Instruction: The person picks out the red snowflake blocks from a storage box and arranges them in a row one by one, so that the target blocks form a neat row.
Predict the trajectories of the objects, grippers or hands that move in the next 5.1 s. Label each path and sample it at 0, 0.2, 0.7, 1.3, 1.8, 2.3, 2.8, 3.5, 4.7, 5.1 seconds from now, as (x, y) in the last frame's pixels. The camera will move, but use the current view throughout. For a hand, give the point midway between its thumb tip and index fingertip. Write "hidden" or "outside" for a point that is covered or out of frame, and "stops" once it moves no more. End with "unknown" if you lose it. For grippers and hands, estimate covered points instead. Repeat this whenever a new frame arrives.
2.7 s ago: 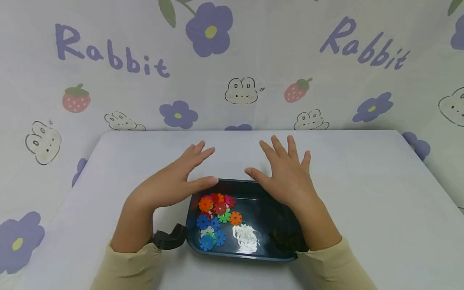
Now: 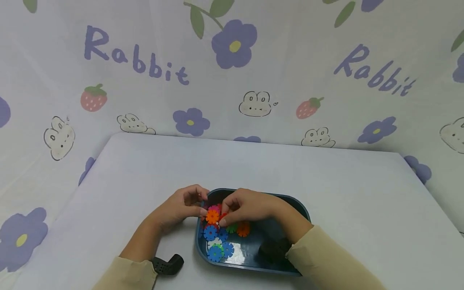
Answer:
red snowflake block: (224, 217) (225, 216) (232, 203) (268, 179) (298, 151) (306, 158) (300, 170) stops
right hand: (228, 215) (229, 214) (230, 199) (267, 177) (294, 152) (300, 158) (295, 167) (295, 169) (236, 180) (217, 216)

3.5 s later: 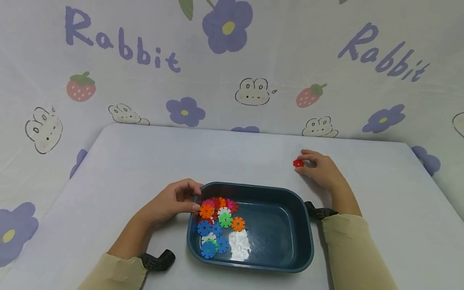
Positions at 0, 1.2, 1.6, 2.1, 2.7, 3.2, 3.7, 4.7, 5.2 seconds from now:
red snowflake block: hidden hidden hidden hidden hidden (206, 228) (206, 228) (204, 218) (203, 213)
right hand: (295, 162) (228, 175) (211, 211) (210, 220) (207, 217) (206, 215) (207, 211) (210, 210) (211, 209)

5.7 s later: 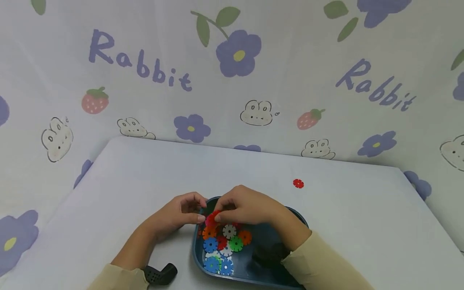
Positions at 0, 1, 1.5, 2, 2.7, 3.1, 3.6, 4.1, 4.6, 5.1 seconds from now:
red snowflake block: (215, 217) (271, 169) (298, 161) (305, 165) (311, 182) stops
right hand: (221, 212) (269, 168) (291, 160) (300, 163) (305, 176) stops

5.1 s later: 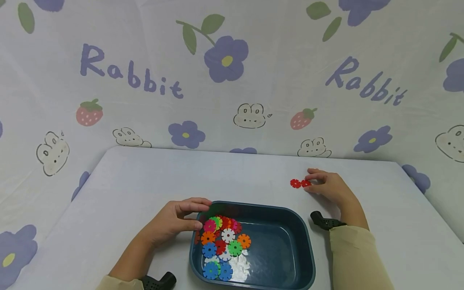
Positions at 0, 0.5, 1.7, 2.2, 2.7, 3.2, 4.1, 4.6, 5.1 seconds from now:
red snowflake block: (221, 246) (221, 246) (221, 246) (221, 246) (218, 246) (217, 241) (229, 225) (230, 226) (244, 212)
right hand: (301, 179) (301, 173) (223, 206) (222, 234) (222, 238) (220, 237) (229, 220) (231, 222) (242, 209)

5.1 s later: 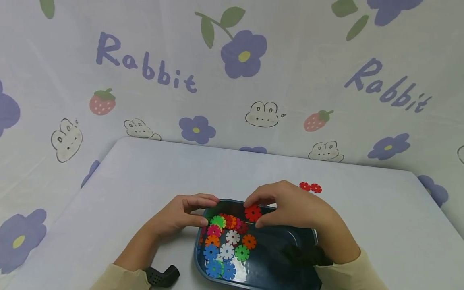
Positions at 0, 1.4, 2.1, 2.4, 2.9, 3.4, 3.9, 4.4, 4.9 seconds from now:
red snowflake block: (253, 213) (324, 176) (329, 188) stops
right hand: (251, 209) (315, 174) (319, 184) stops

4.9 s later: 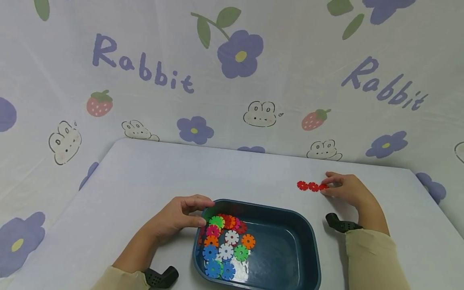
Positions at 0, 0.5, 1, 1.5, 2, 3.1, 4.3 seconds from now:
right hand: (316, 183) (312, 174) (285, 168) (242, 199) (230, 215) (223, 223) (223, 222)

